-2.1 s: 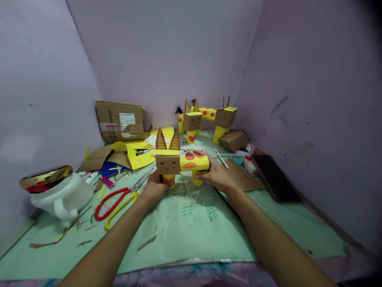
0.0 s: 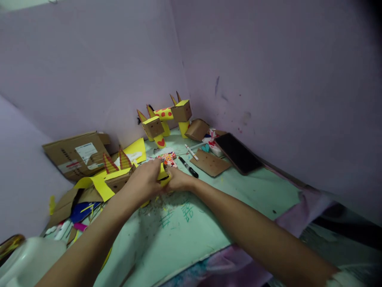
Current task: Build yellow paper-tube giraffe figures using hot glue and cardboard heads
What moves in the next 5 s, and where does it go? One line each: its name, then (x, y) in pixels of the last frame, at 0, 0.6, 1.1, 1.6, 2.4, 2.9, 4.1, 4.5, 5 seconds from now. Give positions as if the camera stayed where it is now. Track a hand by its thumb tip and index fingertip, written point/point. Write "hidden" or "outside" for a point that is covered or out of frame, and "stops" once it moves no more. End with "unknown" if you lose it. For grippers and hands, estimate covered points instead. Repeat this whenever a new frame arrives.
cardboard giraffe head on yellow tube leg: (121, 182) (119, 183) (122, 180) (123, 180) (120, 182) (117, 179) (126, 182) (134, 185) (136, 185)
spotted yellow tube giraffe body with leg: (162, 174) (164, 175) (165, 174) (166, 172) (163, 175) (159, 173) (156, 173) (161, 173) (153, 178)
left hand: (159, 183)/(162, 174) (155, 185)/(162, 176) (158, 184)/(161, 173) (161, 185)/(163, 166) (155, 185)/(163, 160) (150, 181)/(156, 174) (107, 189)/(104, 178) (142, 202)/(141, 191) (142, 199)/(144, 190)
right hand: (162, 192)/(158, 185) (164, 191)/(162, 184) (164, 190)/(160, 186) (163, 189)/(159, 186) (163, 188)/(160, 183) (165, 188)/(161, 181) (163, 189)/(158, 182) (163, 190)/(161, 185) (159, 189)/(152, 164)

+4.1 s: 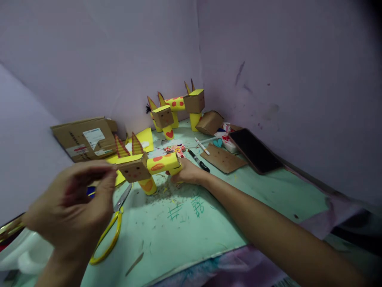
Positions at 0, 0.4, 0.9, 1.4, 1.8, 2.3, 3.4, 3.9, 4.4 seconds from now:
cardboard giraffe head on yellow tube leg: (135, 171) (142, 174) (145, 174) (147, 170) (147, 170) (148, 173) (145, 175) stops
left hand: (119, 176)/(117, 164) (151, 192)/(150, 181) (151, 189)/(152, 180) (152, 189)/(152, 179) (151, 194)/(152, 181) (148, 202)/(152, 180) (149, 198)/(151, 183) (147, 199)/(150, 185) (147, 199)/(149, 186)
right hand: (172, 181)/(167, 174) (173, 182)/(170, 177) (171, 180)/(163, 155) (170, 166)/(166, 158) (169, 166)/(164, 158) (170, 174)/(165, 152) (171, 179)/(167, 158) (175, 184)/(165, 164) (176, 184)/(167, 168)

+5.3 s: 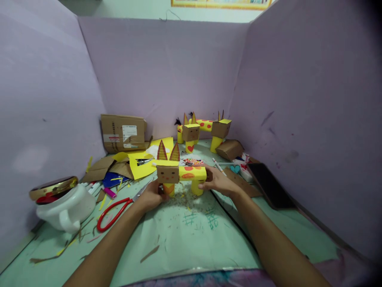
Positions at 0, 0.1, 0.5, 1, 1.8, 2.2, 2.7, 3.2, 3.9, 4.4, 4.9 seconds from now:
left hand: (168, 197)/(171, 185) (169, 196)/(171, 185) (171, 193)/(171, 184) (171, 191)/(171, 184) (171, 195)/(171, 187) (170, 195)/(171, 187) (172, 194)/(171, 186) (156, 177)/(154, 181) (197, 176)/(198, 171) (200, 178)/(199, 175) (157, 180)/(161, 170)
right hand: (199, 189)/(193, 169) (199, 187)/(193, 167) (199, 184)/(194, 167) (200, 180)/(194, 168) (198, 186)/(192, 174) (198, 192)/(192, 183) (196, 190)/(190, 182) (193, 193)/(187, 180) unknown

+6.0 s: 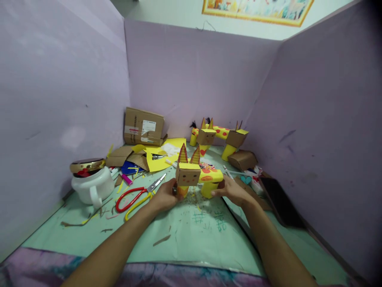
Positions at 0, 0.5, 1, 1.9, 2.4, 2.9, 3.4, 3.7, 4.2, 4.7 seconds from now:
cardboard giraffe head on yellow tube leg: (187, 177) (186, 177) (184, 177) (184, 177) (183, 177) (183, 177) (184, 176) (183, 174) (183, 176) (175, 163)
spotted yellow tube giraffe body with leg: (211, 177) (209, 177) (208, 177) (208, 177) (210, 176) (210, 176) (210, 176) (208, 174) (208, 175) (193, 151)
right hand: (211, 194)/(205, 177) (230, 170)/(223, 162) (241, 163)/(244, 163) (242, 162)/(241, 171) (217, 188)/(214, 171) (213, 189)/(209, 173) (212, 187)/(209, 172) (211, 184)/(209, 169) (211, 185)/(209, 171) (188, 190)/(191, 173)

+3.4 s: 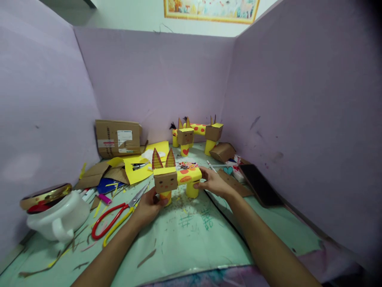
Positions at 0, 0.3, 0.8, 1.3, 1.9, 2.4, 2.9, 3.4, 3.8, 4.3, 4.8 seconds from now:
cardboard giraffe head on yellow tube leg: (165, 183) (164, 181) (164, 182) (153, 171) (188, 170) (190, 183) (178, 184) (183, 182) (185, 182) (187, 188) hidden
spotted yellow tube giraffe body with leg: (190, 176) (188, 175) (188, 176) (170, 155) (176, 157) (159, 179) (153, 184) (155, 181) (156, 183) (154, 188) (162, 210)
left hand: (167, 200)/(166, 191) (168, 198)/(166, 191) (168, 199)/(167, 191) (165, 187)/(158, 185) (172, 201)/(174, 188) (151, 184)/(150, 167) (155, 183)/(155, 177) (159, 182)/(156, 174) (157, 182)/(157, 175) (147, 183)/(154, 178) (156, 198)/(168, 194)
right hand: (194, 187)/(189, 173) (192, 185)/(189, 169) (191, 185)/(189, 171) (167, 198)/(170, 179) (174, 195)/(173, 186) (192, 214)/(177, 200) (193, 195)/(176, 175) (181, 191)/(181, 176) (184, 191)/(183, 178) (193, 197)/(180, 180) unknown

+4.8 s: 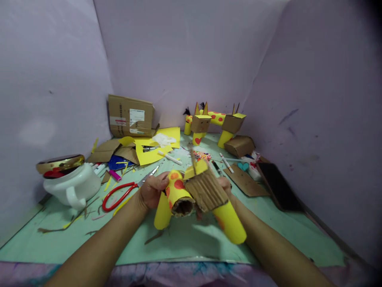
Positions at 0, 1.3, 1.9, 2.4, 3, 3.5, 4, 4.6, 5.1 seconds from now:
cardboard giraffe head on yellow tube leg: hidden (201, 162) (200, 164) (199, 166) (197, 166) (193, 152) (173, 156) stops
spotted yellow tube giraffe body with leg: (175, 196) (174, 165) (173, 167) (172, 167) (172, 167) (154, 160) (154, 161) (156, 159) (159, 161)
left hand: (170, 182)/(181, 180) (177, 168)/(167, 156) (175, 168)/(169, 157) (175, 168)/(169, 157) (173, 167)/(168, 157) (157, 157)/(154, 154) (155, 157)/(152, 154) (153, 157)/(152, 151) (156, 157)/(154, 153)

